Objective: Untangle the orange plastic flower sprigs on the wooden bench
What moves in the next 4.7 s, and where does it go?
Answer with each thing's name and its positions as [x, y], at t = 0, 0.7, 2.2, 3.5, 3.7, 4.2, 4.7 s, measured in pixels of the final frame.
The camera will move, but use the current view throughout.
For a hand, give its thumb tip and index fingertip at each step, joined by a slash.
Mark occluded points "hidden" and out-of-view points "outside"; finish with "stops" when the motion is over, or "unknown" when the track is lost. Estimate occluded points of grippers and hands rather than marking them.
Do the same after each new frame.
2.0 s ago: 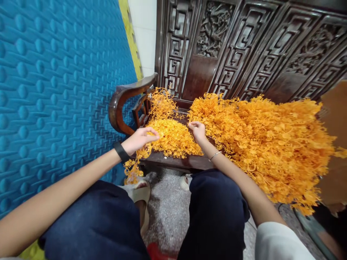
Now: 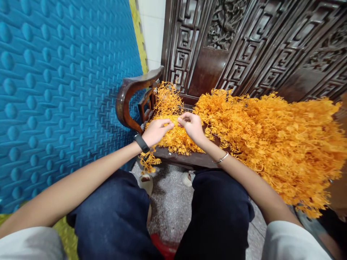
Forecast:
orange plastic flower sprig: [150, 153] [168, 148] [181, 148] [164, 188] [162, 188] [151, 177] [163, 176]
left hand: [174, 126]/[172, 132] [179, 134]/[175, 131] [186, 121]/[177, 133] [178, 189]/[165, 188] [177, 188]/[164, 188] [173, 171]/[162, 172] [163, 125]/[167, 141]
right hand: [179, 118]/[181, 121] [179, 122]/[180, 123] [202, 90]/[203, 88] [179, 126]/[178, 116] [178, 129]/[178, 115] [188, 123]/[183, 116] [178, 126]/[174, 125]

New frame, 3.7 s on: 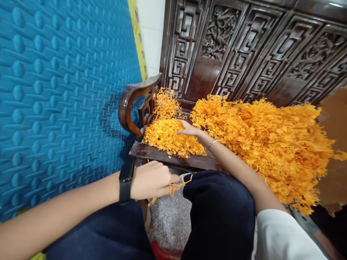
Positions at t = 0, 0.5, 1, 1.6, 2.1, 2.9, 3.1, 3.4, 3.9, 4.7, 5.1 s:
orange plastic flower sprig: [165, 189] [154, 179] [166, 177] [169, 176] [171, 149] [160, 163] [159, 170] [161, 156] [162, 157] [166, 166] [165, 163]
left hand: [179, 189]/[167, 189] [176, 172]/[165, 174] [167, 128]/[170, 144] [166, 120]/[169, 140] [182, 130]/[178, 138] [175, 147]/[169, 155] [175, 147]/[169, 153] [172, 140]/[167, 148] [173, 142]/[169, 150] [174, 142]/[172, 152] [175, 145]/[173, 154]
right hand: [177, 133]/[177, 119] [187, 127]/[182, 120] [180, 130]/[176, 128] [165, 150]/[162, 142] [173, 136]/[179, 130] [170, 144]/[169, 139] [171, 144]/[173, 140] [172, 135]/[175, 132] [171, 139]/[170, 137] [192, 114]/[193, 118] [186, 127]/[189, 127]

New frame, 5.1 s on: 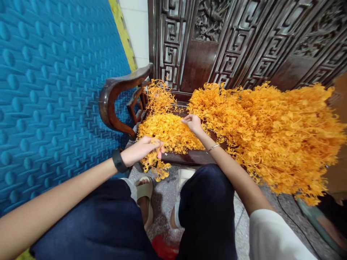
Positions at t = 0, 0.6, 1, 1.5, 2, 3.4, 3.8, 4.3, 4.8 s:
orange plastic flower sprig: [156, 163] [153, 158] [148, 163] [151, 152] [161, 159] [148, 163] [148, 165] [152, 166] [148, 155]
left hand: [166, 143]/[164, 153] [160, 131]/[162, 141] [158, 134]/[161, 144] [156, 130]/[159, 138] [161, 153]/[164, 136] [162, 147]/[156, 149] [162, 149]/[152, 154] [159, 149]/[153, 156] [158, 134]/[155, 143]
right hand: [181, 120]/[184, 121] [176, 115]/[172, 125] [157, 165]/[150, 153] [166, 144]/[161, 144] [171, 138]/[169, 135] [163, 135]/[158, 128] [157, 140]/[162, 138] [155, 145]/[161, 143] [155, 124]/[160, 127]

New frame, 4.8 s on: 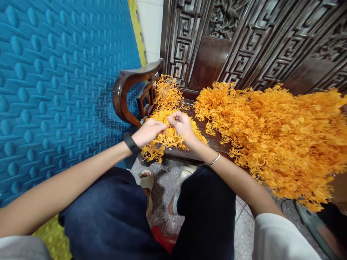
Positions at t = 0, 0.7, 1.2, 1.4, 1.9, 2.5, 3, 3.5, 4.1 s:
orange plastic flower sprig: [155, 146] [162, 155] [160, 149] [156, 147] [155, 138] [151, 154] [172, 148] [161, 156] [155, 145]
left hand: [166, 126]/[163, 135] [174, 140]/[171, 148] [174, 130]/[172, 142] [169, 121]/[169, 136] [163, 117]/[163, 123] [168, 134]/[163, 141] [163, 114]/[176, 125] [174, 135]/[165, 144] [159, 124]/[157, 132]
right hand: [164, 117]/[168, 121] [184, 115]/[187, 114] [188, 107]/[187, 110] [184, 110]/[181, 116] [194, 100]/[171, 120] [174, 131]/[174, 127] [176, 130]/[174, 128] [173, 134]/[175, 131] [191, 116]/[191, 114]

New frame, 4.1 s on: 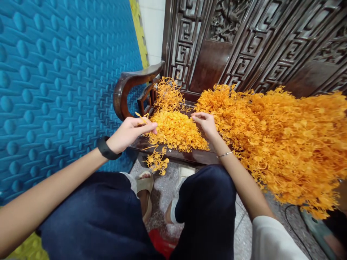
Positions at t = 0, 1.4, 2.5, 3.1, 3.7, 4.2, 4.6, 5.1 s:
orange plastic flower sprig: [153, 147] [161, 146] [158, 145] [156, 147] [158, 145] [160, 144] [162, 141] [160, 137]
left hand: [158, 126]/[156, 134] [164, 132]/[162, 139] [165, 122]/[155, 132] [163, 125]/[154, 133] [162, 121]/[158, 131] [166, 126]/[161, 135] [163, 129]/[161, 133] [166, 129]/[156, 137]
right hand: [191, 118]/[191, 116] [164, 134]/[165, 132] [187, 114]/[185, 113] [182, 117]/[179, 118] [187, 112]/[185, 110] [161, 139]/[166, 134] [164, 133]/[170, 129] [169, 126]/[178, 125]

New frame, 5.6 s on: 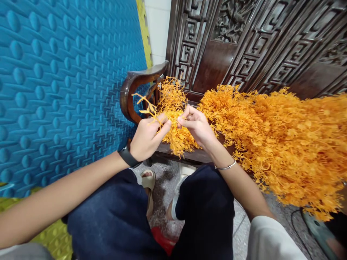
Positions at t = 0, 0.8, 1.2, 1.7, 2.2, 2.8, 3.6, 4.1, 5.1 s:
orange plastic flower sprig: [165, 126] [146, 114] [136, 115] [145, 136] [149, 147] [145, 142] [137, 154] [144, 152] [158, 137]
left hand: [172, 122]/[166, 134] [162, 111]/[159, 125] [157, 113]/[155, 128] [162, 132]/[168, 132] [159, 131]/[160, 140] [161, 124]/[154, 140] [147, 146]/[146, 152] [164, 141]/[158, 149] [163, 125]/[167, 124]
right hand: [176, 117]/[187, 119] [175, 105]/[187, 107] [172, 116]/[183, 116] [167, 122]/[175, 122] [166, 128]/[175, 127] [170, 126]/[178, 126] [204, 110]/[209, 111] [191, 119]/[191, 115] [167, 143]/[164, 142]

